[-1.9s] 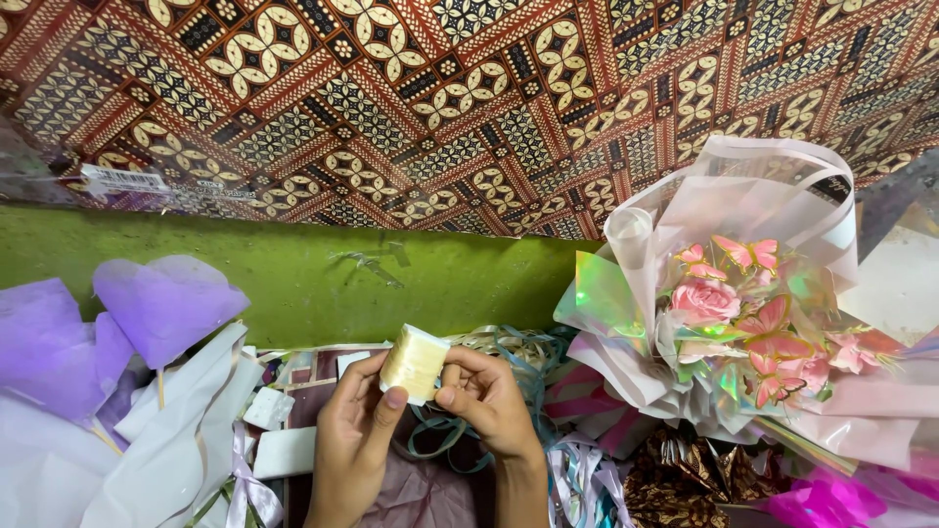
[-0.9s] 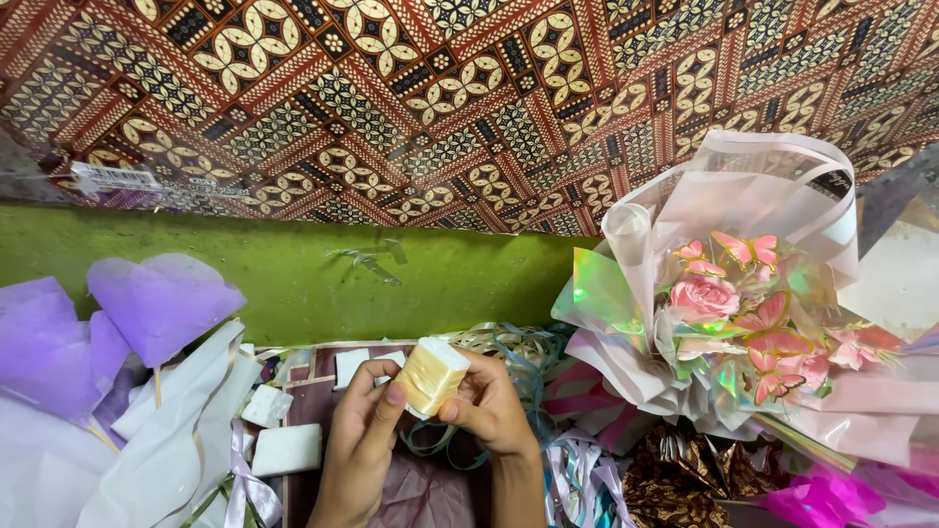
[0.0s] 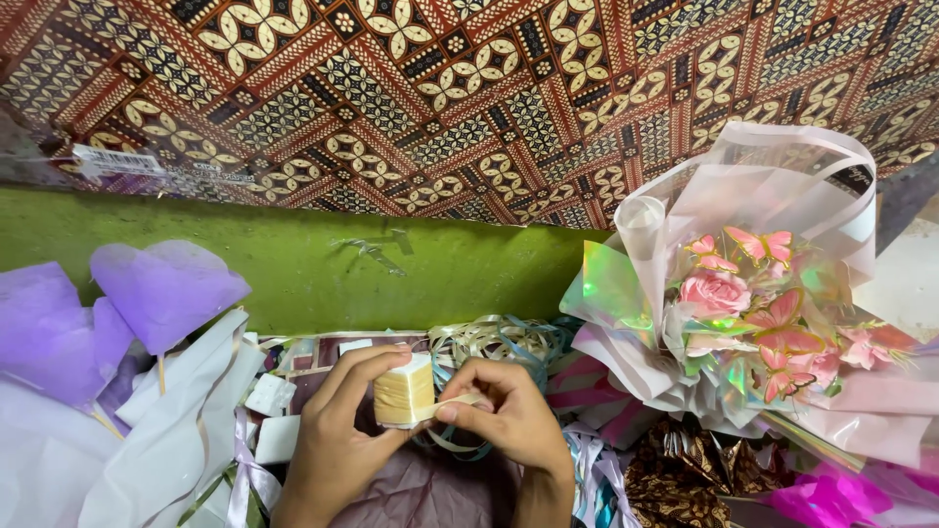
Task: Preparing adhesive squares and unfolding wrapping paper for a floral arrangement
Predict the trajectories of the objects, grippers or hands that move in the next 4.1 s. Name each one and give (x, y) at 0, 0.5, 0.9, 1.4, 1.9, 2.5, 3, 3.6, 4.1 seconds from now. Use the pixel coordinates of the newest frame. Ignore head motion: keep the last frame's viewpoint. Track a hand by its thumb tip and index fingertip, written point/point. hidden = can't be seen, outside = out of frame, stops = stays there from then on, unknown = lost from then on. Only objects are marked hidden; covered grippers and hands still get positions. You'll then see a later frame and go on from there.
white foam block wrapped in cream ribbon: (403, 392) (400, 394) (417, 407) (428, 395) (419, 398) (432, 394) (418, 395) (399, 397) (403, 382)
left hand: (429, 411)/(405, 358) (427, 417)/(401, 358) (438, 455)/(407, 369) (450, 437)/(415, 343) (452, 435)/(422, 362) (466, 435)/(433, 354) (446, 427)/(413, 359) (421, 438)/(390, 360) (422, 417)/(386, 343)
right hand: (435, 410)/(446, 404) (440, 415)/(456, 416) (452, 420)/(408, 387) (451, 415)/(420, 385) (445, 414)/(431, 379) (440, 415)/(422, 389) (467, 390)/(474, 398) (445, 395)/(449, 399) (430, 385)/(427, 408)

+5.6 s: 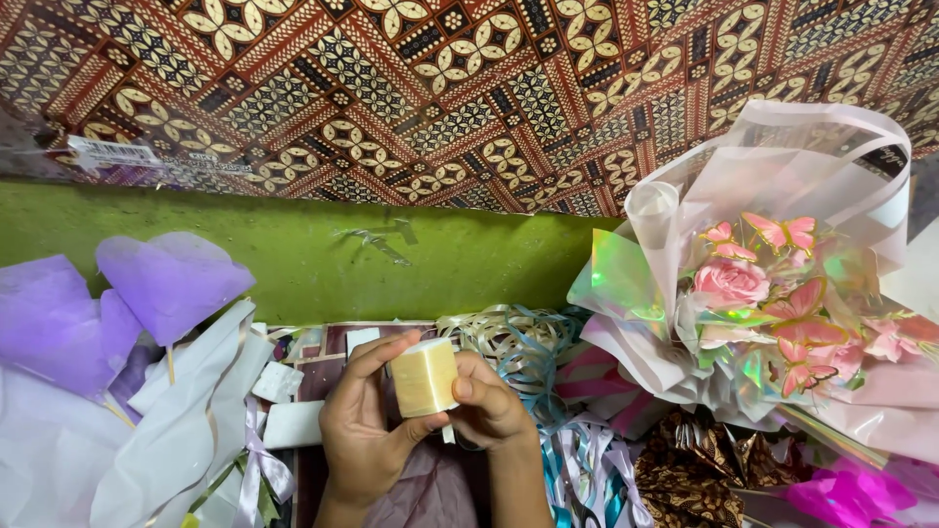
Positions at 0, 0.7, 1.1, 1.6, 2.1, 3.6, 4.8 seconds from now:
left hand: (442, 415)/(405, 341) (437, 391)/(421, 342) (441, 397)/(421, 344) (449, 411)/(408, 348) (449, 404)/(416, 335) (440, 425)/(405, 351) (412, 372)/(420, 340)
right hand: (458, 386)/(423, 387) (456, 382)/(472, 392) (457, 373)/(473, 386) (461, 378)/(435, 369) (445, 384)/(417, 376) (467, 377)/(486, 372) (433, 401)/(433, 357)

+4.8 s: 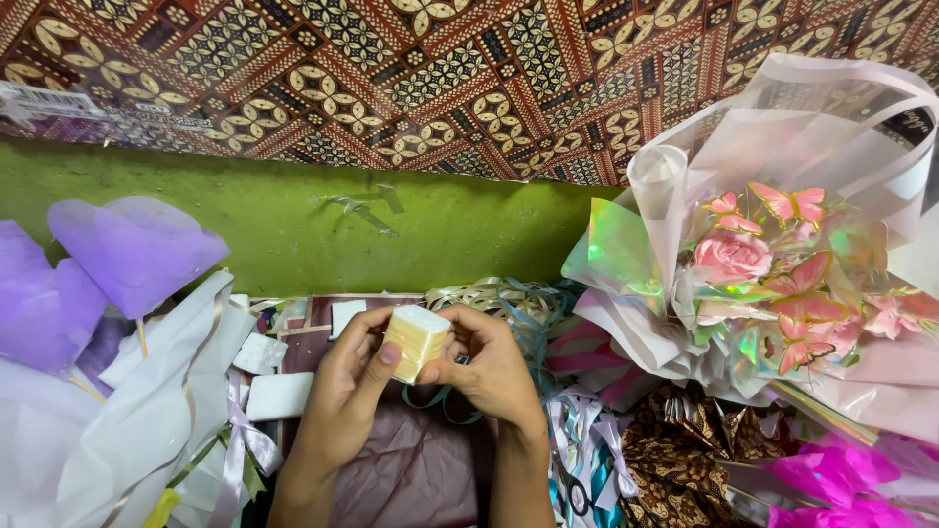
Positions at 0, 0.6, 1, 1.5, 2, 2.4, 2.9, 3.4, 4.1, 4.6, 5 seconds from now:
white foam block wrapped in cream ribbon: (415, 343) (417, 336) (420, 328) (371, 312) (298, 321) (244, 353) (385, 331) (397, 332) (402, 332) (414, 338) (443, 340)
bunch of lavender and teal satin ribbons: (587, 452) (587, 452) (587, 452) (587, 452) (587, 452) (565, 449) (572, 451) (561, 449) (562, 454) (565, 449) (563, 460)
left hand: (396, 347)/(406, 313) (388, 336)/(402, 305) (420, 355)/(409, 312) (372, 342)/(344, 286) (305, 359)/(266, 295) (253, 401)/(211, 324) (390, 361)/(356, 299) (402, 362)/(373, 299) (405, 363)/(378, 298) (416, 367)/(396, 304) (437, 373)/(425, 302)
right hand: (419, 376)/(419, 331) (430, 357)/(423, 310) (430, 350)/(431, 309) (543, 347)/(535, 325) (552, 444)/(552, 437) (539, 479)/(550, 457) (592, 456)/(595, 449) (575, 442)/(572, 426) (548, 427)/(556, 422) (589, 449)/(606, 479) (537, 476)/(506, 475)

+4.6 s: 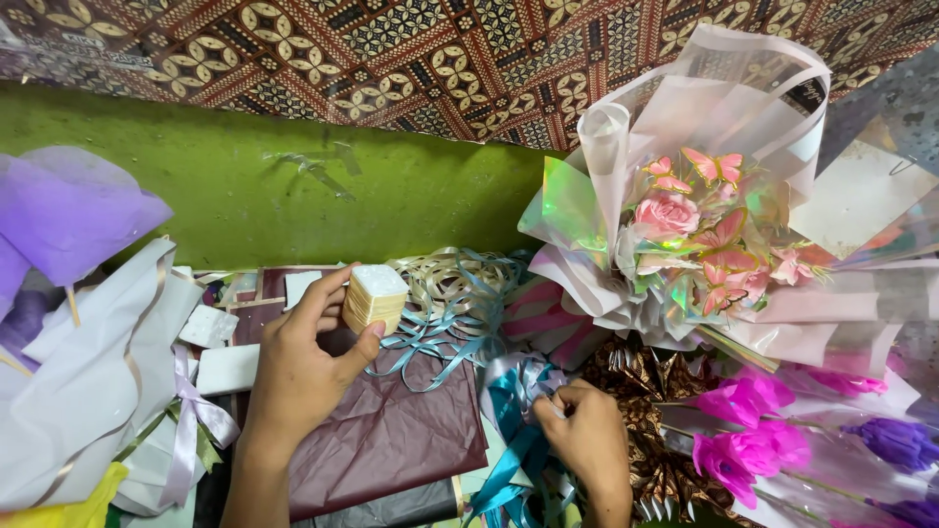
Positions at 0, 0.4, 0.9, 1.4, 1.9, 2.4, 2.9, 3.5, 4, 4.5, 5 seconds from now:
white foam block wrapped in cream ribbon: (376, 299) (405, 298) (416, 310) (380, 296) (378, 298) (379, 298) (336, 277) (351, 283) (360, 290) stops
white tape roll: hidden (471, 390) (424, 396) (391, 375) (385, 372) (382, 377) (365, 357) (395, 329) (360, 366) (359, 387) (367, 382)
left hand: (378, 327)/(356, 266) (401, 329)/(386, 264) (411, 333)/(403, 284) (383, 326)/(358, 266) (382, 330)/(355, 269) (383, 329)/(355, 268) (343, 306)/(306, 261) (357, 316)/(319, 264) (366, 321)/(331, 256) (374, 319)/(346, 256) (370, 316)/(345, 254)
right hand: (543, 402)/(558, 428) (497, 419)/(468, 423) (449, 420)/(428, 424) (408, 384)/(382, 390) (398, 372)/(387, 392) (400, 383)/(384, 401) (378, 386)/(358, 389) (396, 368)/(390, 344) (369, 378)/(358, 353) (373, 391)/(375, 417) (396, 384)/(372, 370)

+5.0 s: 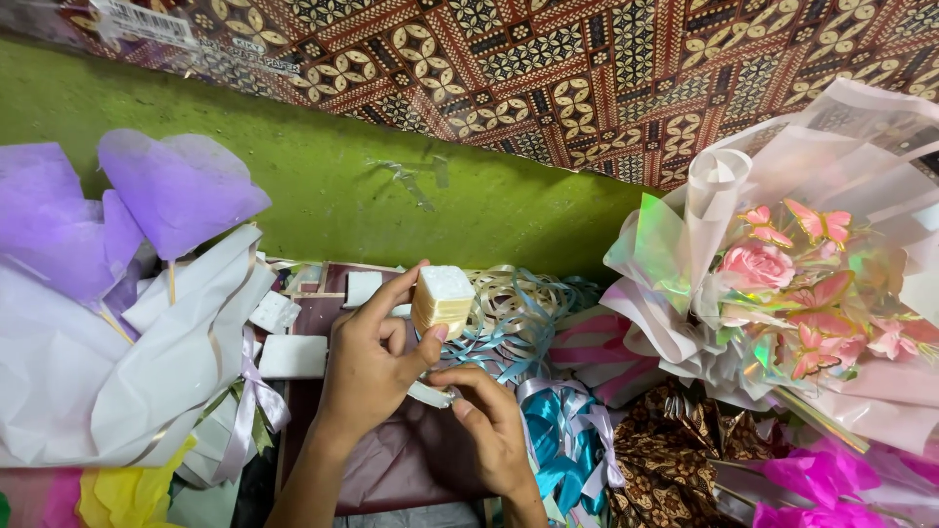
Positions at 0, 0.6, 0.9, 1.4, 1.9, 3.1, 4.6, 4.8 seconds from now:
white foam block wrapped in cream ribbon: (442, 302) (460, 316) (460, 316) (464, 316) (480, 322) (381, 265) (427, 286) (444, 297)
white tape roll: (430, 393) (428, 416) (439, 408) (428, 411) (439, 424) (412, 347) (444, 370) (464, 369)
left hand: (442, 328)/(426, 264) (456, 333)/(450, 287) (455, 326)/(458, 288) (460, 324)/(461, 294) (476, 329)/(477, 301) (389, 292)/(351, 251) (424, 310)/(401, 257) (442, 318)/(422, 267)
right hand: (457, 400)/(432, 381) (449, 431)/(444, 429) (467, 414)/(458, 413) (439, 448)/(440, 430) (450, 424)/(453, 426) (516, 389)/(510, 406) (534, 384)/(527, 394) (543, 379)/(534, 387)

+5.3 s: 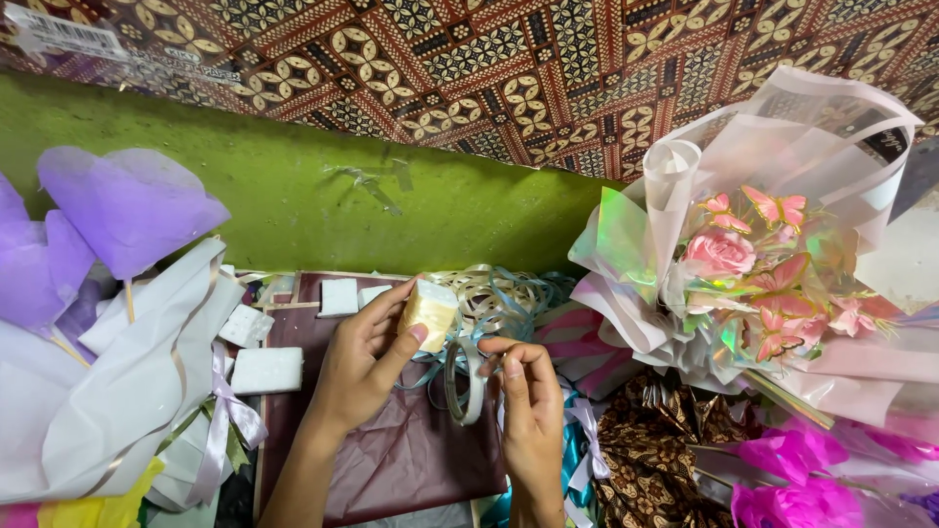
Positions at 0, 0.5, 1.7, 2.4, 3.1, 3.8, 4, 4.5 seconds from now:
white foam block wrapped in cream ribbon: (428, 315) (450, 318) (436, 315) (442, 323) (425, 313) (437, 323) stops
white tape roll: (464, 381) (461, 368) hidden hidden hidden (442, 385) (446, 383) (455, 380)
left hand: (423, 331)/(421, 277) (454, 337)/(434, 285) (435, 325)/(425, 282) (432, 326)/(439, 294) (442, 327)/(420, 295) (451, 340)/(433, 305) stops
right hand: (512, 360)/(500, 368) (508, 338)/(497, 344) (472, 356)/(463, 340) (462, 344)/(475, 365) (463, 349)/(455, 361) (539, 414)/(529, 411) (543, 464)/(536, 452) (553, 491)/(561, 478)

